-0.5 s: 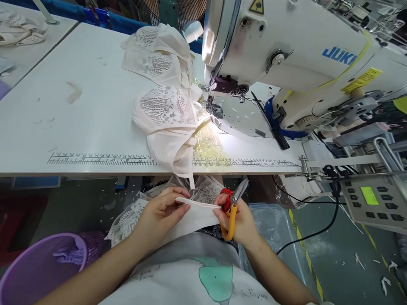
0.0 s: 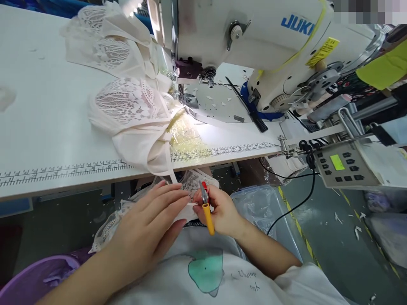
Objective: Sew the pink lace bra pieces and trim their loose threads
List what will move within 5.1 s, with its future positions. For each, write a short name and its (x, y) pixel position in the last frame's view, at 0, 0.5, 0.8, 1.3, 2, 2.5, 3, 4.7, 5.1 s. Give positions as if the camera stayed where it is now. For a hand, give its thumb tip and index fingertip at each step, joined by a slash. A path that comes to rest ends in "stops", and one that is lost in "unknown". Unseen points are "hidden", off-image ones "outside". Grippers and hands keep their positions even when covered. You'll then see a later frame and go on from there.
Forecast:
orange and red scissors: (206, 206) (213, 211) (217, 220) (217, 219) (209, 211) (223, 192) (302, 179) (209, 246) (227, 239)
pink lace bra piece: (175, 216) (165, 223) (164, 226) (163, 227) (168, 221) (163, 215) (153, 221) hidden hidden
pink lace bra piece: (135, 123) (135, 123) (135, 123) (135, 123) (135, 123) (135, 123) (135, 123) (128, 242) (159, 225)
left hand: (178, 216)/(189, 204) (186, 207)/(185, 217) (186, 206)/(179, 220) (187, 207)/(179, 221) (187, 204)/(187, 216) (156, 220)/(162, 190) (103, 257)/(122, 236) unknown
right hand: (194, 212)/(200, 204) (212, 239)/(219, 219) (213, 252)/(225, 225) (208, 243)/(227, 225) (192, 220)/(202, 213) (199, 205)/(207, 198) (268, 186)/(272, 181) (195, 262)/(199, 254) (211, 246)/(211, 247)

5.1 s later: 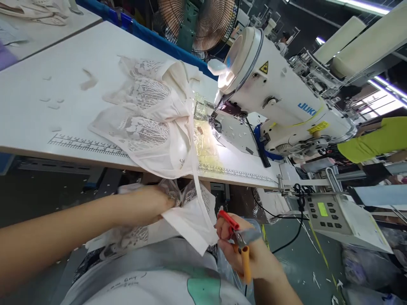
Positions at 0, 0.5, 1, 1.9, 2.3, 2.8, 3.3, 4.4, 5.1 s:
orange and red scissors: (239, 241) (210, 222) (215, 210) (196, 189) (194, 187) (199, 204) (200, 193) (230, 224) (222, 214)
pink lace bra piece: (172, 219) (150, 223) (158, 216) (132, 236) (134, 234) (167, 228) (181, 222) (179, 223) (174, 227)
left hand: (158, 213)/(168, 212) (154, 214)/(150, 226) (181, 193)/(184, 188) (159, 221)/(150, 233) (160, 211)/(142, 222) (175, 208)/(179, 219) (193, 228)/(194, 235) (197, 205)/(191, 195) (188, 203)/(177, 214)
right hand: (222, 246)/(226, 244) (200, 229)/(203, 224) (206, 223)/(213, 212) (191, 209)/(203, 198) (186, 208)/(203, 195) (178, 224)/(187, 216) (203, 208)/(207, 195) (213, 218)/(218, 222) (204, 218)/(207, 212)

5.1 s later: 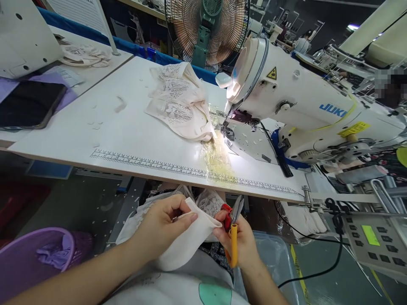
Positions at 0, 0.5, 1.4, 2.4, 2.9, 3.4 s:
orange and red scissors: (233, 228) (232, 226) (223, 220) (240, 232) (239, 231) (241, 223)
pink lace bra piece: (183, 237) (183, 236) (197, 239) (200, 231) stops
right hand: (213, 230)/(217, 224) (214, 225)/(218, 227) (212, 230)/(219, 222) (232, 257)/(248, 241) (232, 252)/(250, 241) (226, 231)/(244, 234)

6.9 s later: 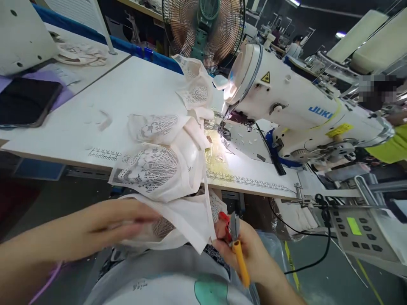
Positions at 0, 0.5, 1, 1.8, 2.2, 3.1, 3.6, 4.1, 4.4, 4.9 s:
orange and red scissors: (234, 241) (243, 249) (239, 217) (226, 208) (222, 197) hidden (131, 240) (169, 198) (209, 212) (229, 215)
pink lace bra piece: (175, 222) (181, 227) (162, 228) (158, 232) (158, 229) hidden hidden (151, 249) (183, 237) (192, 217)
left hand: (141, 216)/(160, 212) (206, 211)/(189, 220) (198, 214)/(182, 223) (191, 216)/(177, 228) (185, 212)/(179, 228) unknown
right hand: (216, 245)/(225, 243) (221, 256)/(228, 252) (241, 238)/(241, 228) (222, 230)/(236, 211) (217, 218)/(224, 209) unknown

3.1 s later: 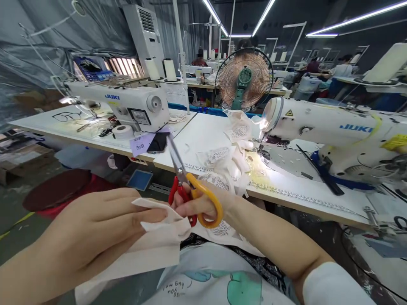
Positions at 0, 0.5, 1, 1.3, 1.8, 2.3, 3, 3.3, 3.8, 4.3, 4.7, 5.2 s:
orange and red scissors: (188, 186) (218, 186) (225, 191) (255, 211) (273, 214) (278, 215) (278, 218) (276, 222) (275, 212) (269, 214) (277, 213) (288, 207)
pink lace bra piece: (153, 247) (199, 215) (217, 213) (234, 219) (240, 209) (241, 208) (240, 214) (239, 216) (240, 206) (251, 208) (249, 205) (254, 200)
left hand: (139, 218)/(164, 215) (195, 202)/(206, 202) (223, 208)/(228, 213) (244, 207)/(249, 215) (243, 197)/(243, 186) (251, 198)/(252, 204) (252, 199)/(249, 205) (250, 198)/(243, 202) (248, 193)/(243, 198) (253, 206)/(262, 206) (259, 201)/(253, 207) (265, 193)/(263, 200)
right hand: (173, 228)/(183, 212) (206, 204)/(213, 202) (233, 201)/(230, 193) (251, 218)/(255, 213) (259, 213)/(266, 216) (263, 212)/(269, 215) (264, 216)/(265, 220) (261, 221)/(262, 223) (261, 209)/(262, 213) (259, 210)/(268, 217) (261, 212)/(263, 207) (271, 206)/(272, 204)

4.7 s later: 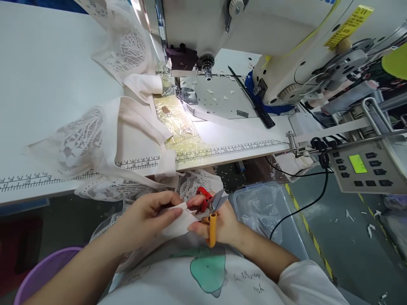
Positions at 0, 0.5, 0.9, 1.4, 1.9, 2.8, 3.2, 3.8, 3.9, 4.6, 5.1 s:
orange and red scissors: (212, 211) (222, 201) (226, 208) (233, 210) (232, 212) (226, 214) (226, 220) (228, 222) (229, 221) (235, 217) (234, 212)
pink lace bra piece: (169, 227) (169, 227) (177, 220) (177, 222) (178, 221) (170, 227) (166, 234) (167, 231) (167, 232) (168, 230) (166, 235)
left hand: (184, 208)/(178, 219) (185, 204)/(185, 211) (198, 200)/(192, 210) (198, 197)/(190, 207) (199, 197)/(189, 207) (189, 204)/(188, 206) (185, 209)/(183, 215) (189, 208)/(186, 215) (191, 209)/(186, 215) (191, 205)/(186, 211) (192, 211)/(186, 212)
right hand: (189, 228)/(193, 209) (201, 212)/(201, 210) (227, 231)/(230, 221) (228, 241)/(246, 214) (217, 229)/(242, 216) (210, 240)/(220, 210) (214, 255)/(233, 223) (212, 258)/(235, 226) (213, 253)/(236, 227) (223, 242)/(241, 218) (221, 238)/(242, 214)

